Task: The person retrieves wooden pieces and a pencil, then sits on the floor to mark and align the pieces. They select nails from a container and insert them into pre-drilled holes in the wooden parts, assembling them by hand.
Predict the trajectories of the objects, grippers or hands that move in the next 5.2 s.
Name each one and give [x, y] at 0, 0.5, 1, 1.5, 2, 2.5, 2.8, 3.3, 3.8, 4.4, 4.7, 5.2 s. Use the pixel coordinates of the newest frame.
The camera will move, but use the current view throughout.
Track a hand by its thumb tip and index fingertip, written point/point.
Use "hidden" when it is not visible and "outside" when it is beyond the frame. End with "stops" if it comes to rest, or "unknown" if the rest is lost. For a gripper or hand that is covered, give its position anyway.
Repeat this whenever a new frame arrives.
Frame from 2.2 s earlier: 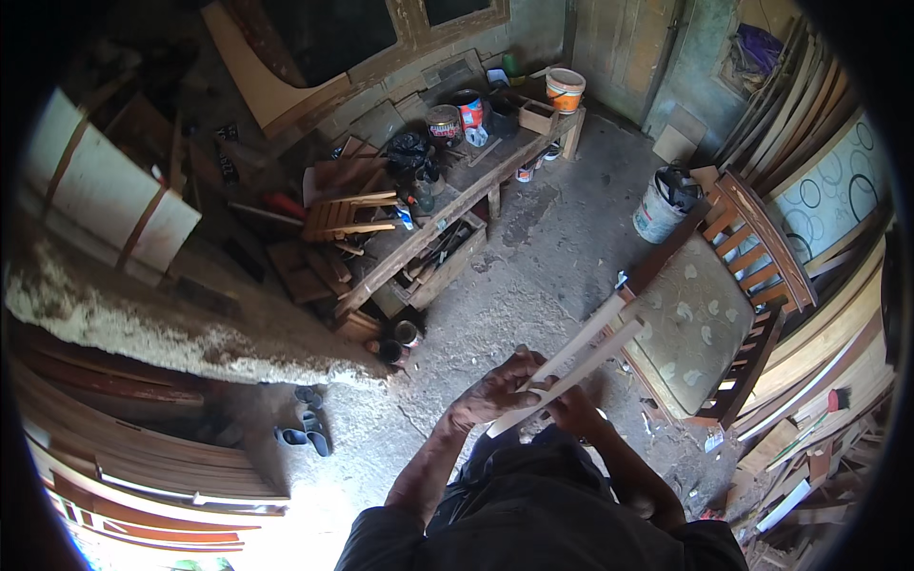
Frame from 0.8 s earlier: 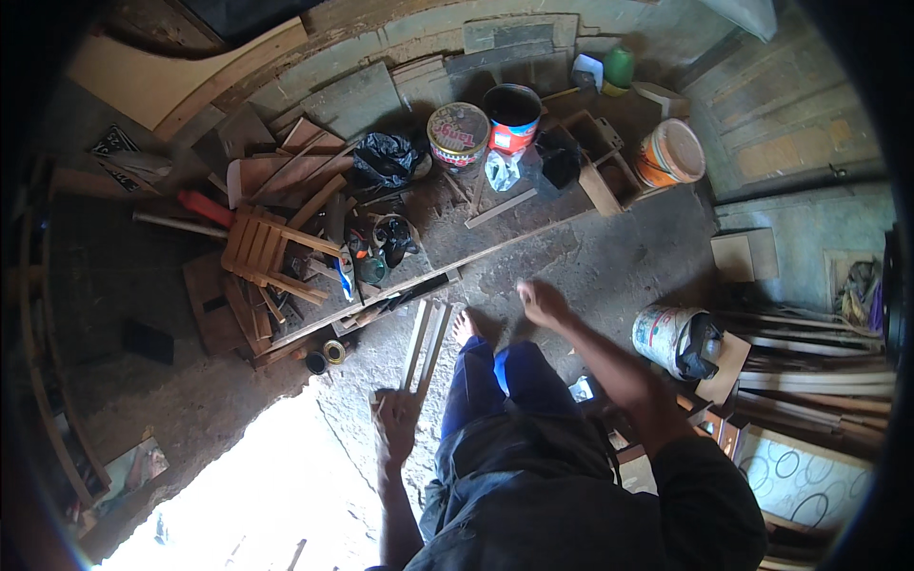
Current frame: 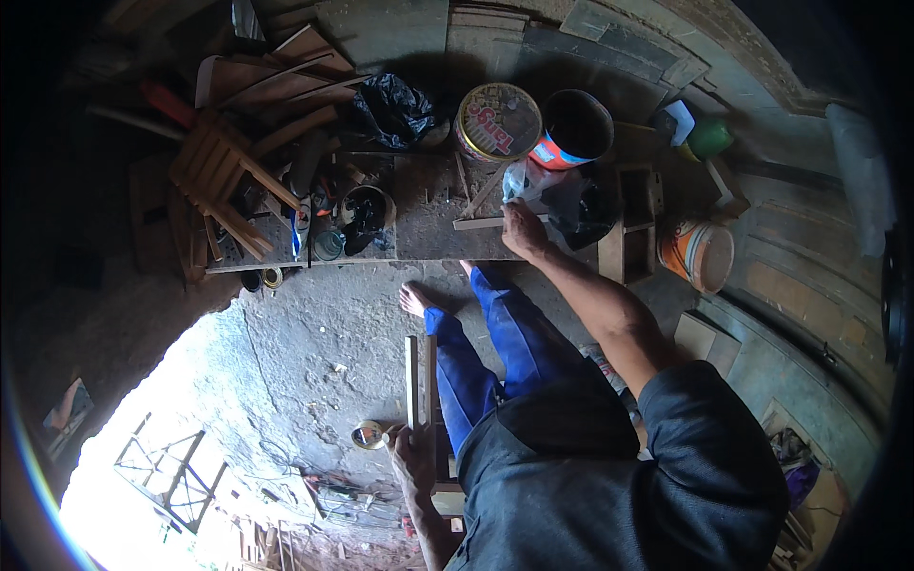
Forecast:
shaped wooden slats with dowel: [421, 400] [420, 390] [420, 387] [423, 386] [429, 379] [427, 378] [432, 382] [430, 379] [427, 379] [434, 379] [429, 375] [317, 351]
white plastic bag of nails: [540, 187] [508, 182] [505, 181] [511, 184] [507, 187] [507, 186] [506, 185] [514, 184] [515, 182] [521, 182] [513, 184] [517, 191]
left hand: [428, 432]/[416, 430] [430, 424]/[418, 426] [427, 423]/[417, 422] [431, 423]/[417, 420] [434, 417]/[422, 414] [432, 418]/[418, 411] [437, 420]/[422, 415] [434, 414]/[418, 410] [430, 415]/[421, 414] [440, 416]/[427, 414] [438, 413]/[422, 409] [345, 375]/[331, 344]
right hand: [506, 223]/[504, 212] [514, 190]/[509, 173] [507, 193]/[505, 184] [512, 187]/[512, 179] [514, 201]/[513, 198] [518, 193]/[514, 187] [509, 185]/[511, 175] [517, 182]/[519, 179] [527, 178]/[527, 171] [514, 215]/[511, 211] [513, 185]/[520, 184] [509, 207]/[509, 190]

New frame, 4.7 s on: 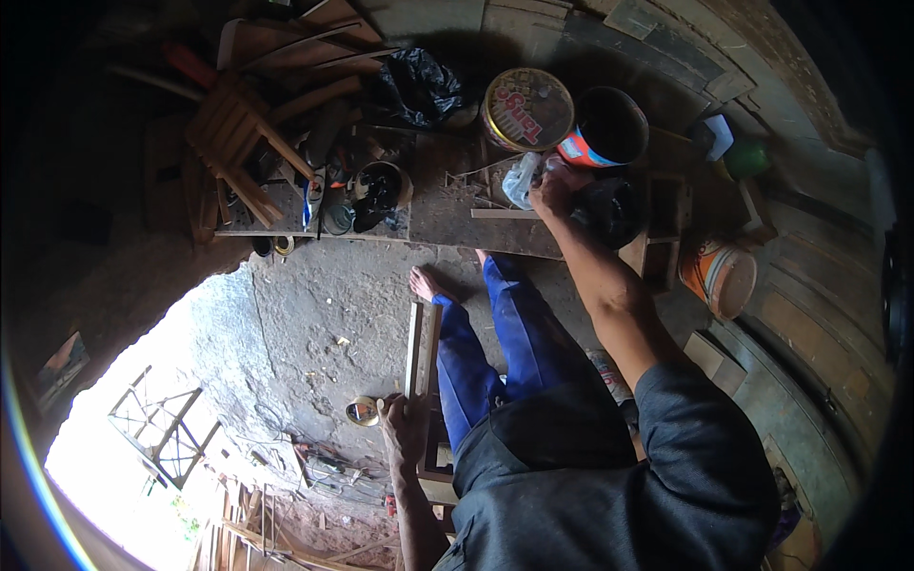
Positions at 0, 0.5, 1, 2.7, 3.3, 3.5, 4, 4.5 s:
shaped wooden slats with dowel: [421, 365] [304, 333] [252, 426] [355, 407] [353, 379] [355, 365] [306, 384] [315, 418]
metal nail: hidden hidden hidden hidden hidden hidden [368, 434] [326, 459]
left hand: [425, 405]/[410, 399] [329, 362]/[319, 328] [273, 415]/[260, 378] [376, 400]/[368, 383] [368, 381]/[361, 350] [372, 368]/[364, 345] [351, 360]/[335, 335] [336, 409]/[333, 358]
right hand: [534, 181]/[541, 180] [523, 205]/[525, 187] [349, 519]/[329, 527] [533, 179]/[534, 171] [539, 177]/[545, 170] [532, 185]/[534, 180] [408, 448]/[390, 469] [375, 475]/[348, 487]

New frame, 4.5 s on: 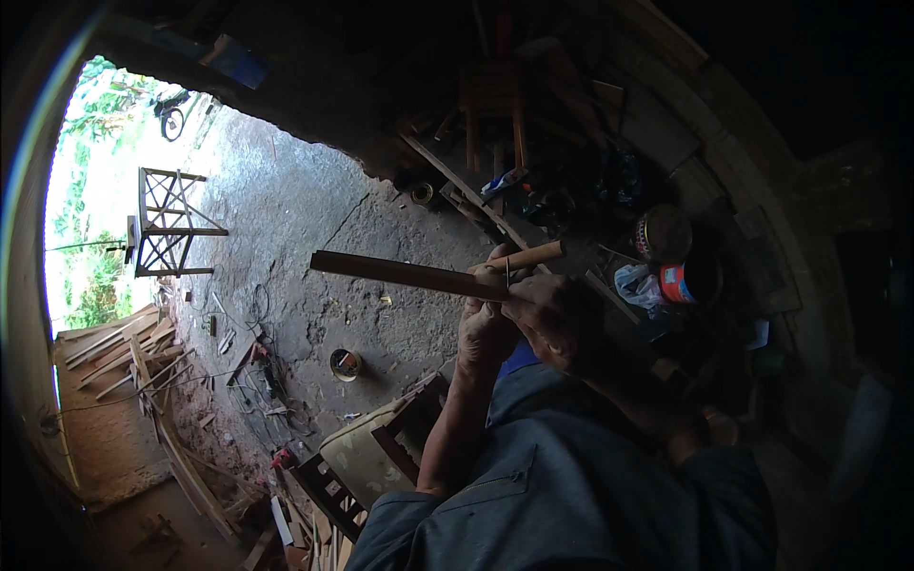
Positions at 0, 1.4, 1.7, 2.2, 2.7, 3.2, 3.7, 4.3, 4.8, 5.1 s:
shaped wooden slats with dowel: [440, 280] [439, 290] [456, 277] [468, 261] [451, 270] [446, 268] [416, 297] [427, 303] [447, 291] [447, 293]
left hand: [467, 284]/[498, 254] [486, 303]/[490, 271] [501, 304]/[502, 270] [498, 289]/[505, 263] [501, 291]/[505, 267] [472, 289]/[496, 262] [428, 304]/[428, 284] [416, 308]/[438, 293] [441, 296]/[456, 284] [447, 305]/[459, 292]
right hand: [514, 316]/[506, 300] [491, 321]/[496, 301] [506, 310]/[504, 293] [516, 291]/[512, 276] [512, 312]/[499, 287] [502, 314]/[492, 292] [611, 272]/[613, 265] [640, 345]/[641, 346] [633, 300]/[661, 297] [612, 279]/[641, 282]

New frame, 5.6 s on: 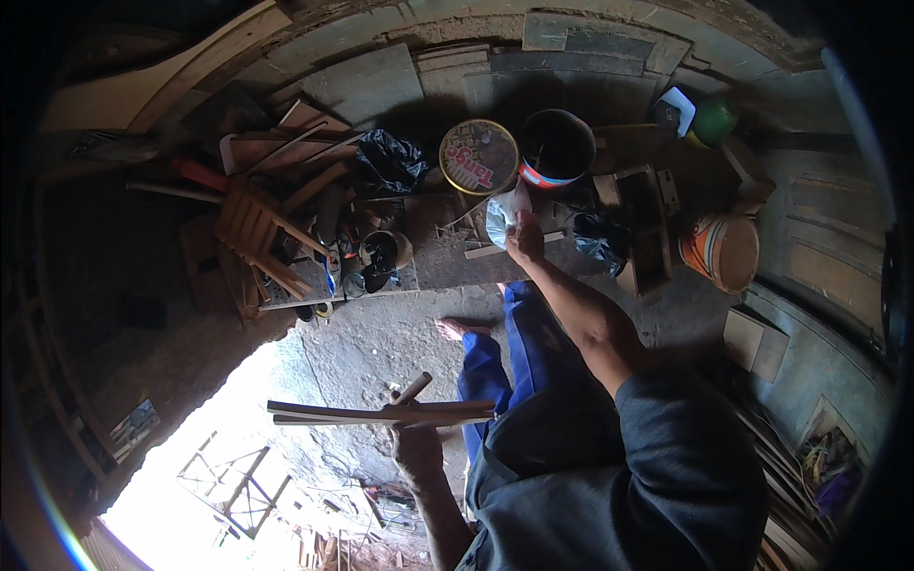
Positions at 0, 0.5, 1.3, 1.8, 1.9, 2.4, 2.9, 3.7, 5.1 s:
shaped wooden slats with dowel: [386, 415] [388, 421] [385, 410] [388, 411] [388, 410] [375, 414] [347, 466] [358, 539] [306, 547]
white plastic bag of nails: [507, 217] [503, 221] [493, 227] [493, 239] [500, 240] [520, 238] [486, 295] [320, 374] [260, 475]
left hand: [417, 412]/[404, 401] [397, 434]/[401, 415] [412, 417]/[398, 397] [412, 410]/[403, 396] [406, 412]/[401, 394] [409, 406]/[398, 393] [361, 461]/[355, 445] [364, 528]/[361, 526] [307, 543]/[310, 540]
right hand: [509, 229]/[515, 216] [505, 210]/[514, 193] [494, 250]/[495, 202] [503, 235]/[498, 228] [511, 232]/[506, 225] [535, 228]/[529, 219] [500, 273]/[490, 267] [314, 357]/[309, 356] [259, 468]/[260, 468]

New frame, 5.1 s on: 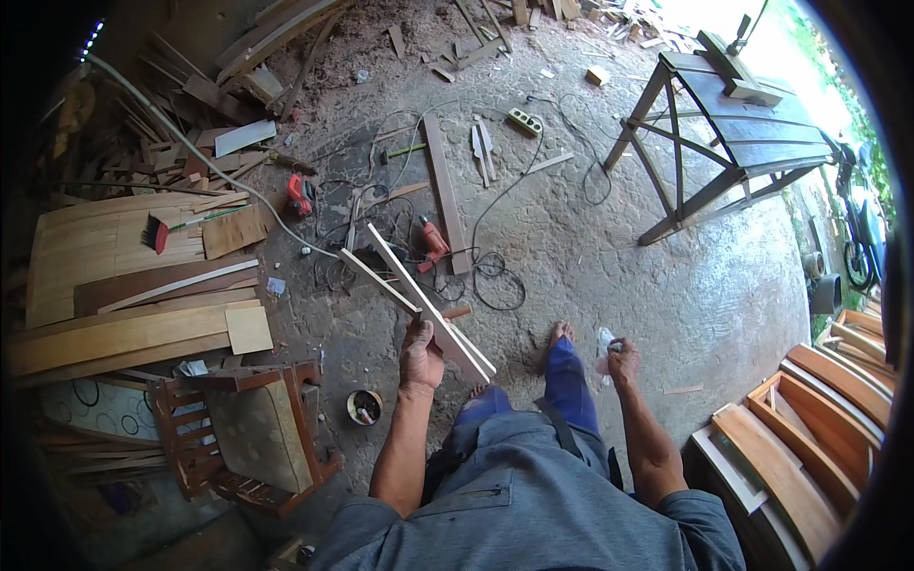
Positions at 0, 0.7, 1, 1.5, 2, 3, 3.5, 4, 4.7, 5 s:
shaped wooden slats with dowel: [426, 311] [455, 192] [465, 192] [473, 198] [475, 201] [467, 205] stops
white plastic bag of nails: [606, 353] [549, 182] [506, 184] [488, 190] stops
left hand: [427, 323]/[432, 312] [463, 216]/[465, 215] [471, 208]/[469, 209] [477, 207]/[478, 208] [479, 203]/[473, 208] [443, 201]/[433, 198] [444, 206]/[432, 201] unknown
right hand: [613, 349]/[613, 344] [553, 181]/[552, 181] [505, 182]/[505, 184] [493, 174]/[494, 174] [497, 165]/[497, 164] [527, 207]/[524, 205] [553, 170]/[553, 166] [558, 161]/[566, 157] [572, 195]/[590, 178] [577, 210]/[598, 196]

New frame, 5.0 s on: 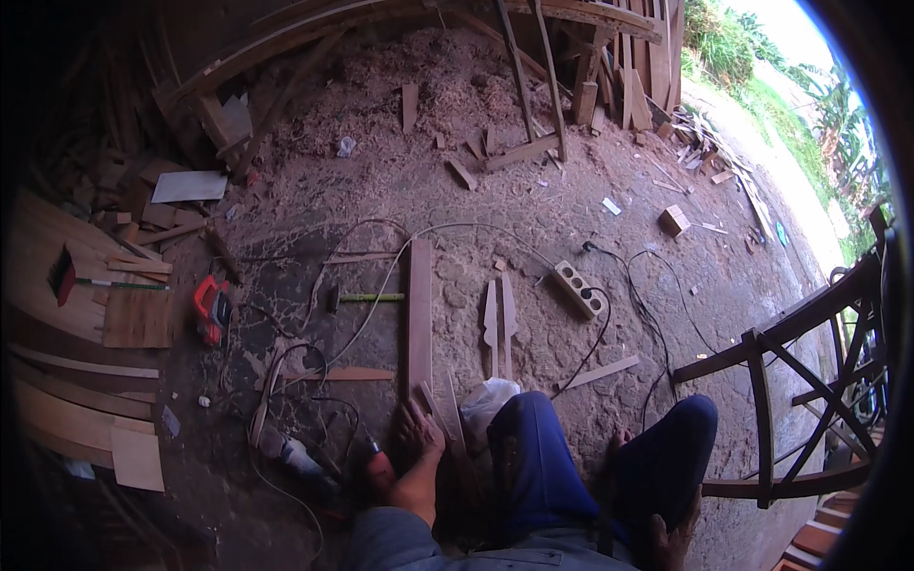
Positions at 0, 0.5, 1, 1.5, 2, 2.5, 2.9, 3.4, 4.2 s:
orange pencil: [327, 512] [327, 512] [327, 512] [327, 512] [327, 512] [331, 512] [329, 511] [364, 489] [467, 412]
right hand: [658, 517]/[695, 488] [656, 533]/[675, 508] [633, 487]/[633, 466] [709, 420]/[704, 414] [577, 387]/[562, 374] [522, 404]/[509, 393] [546, 385]/[536, 372] [522, 393]/[512, 381] [463, 411]/[460, 411]

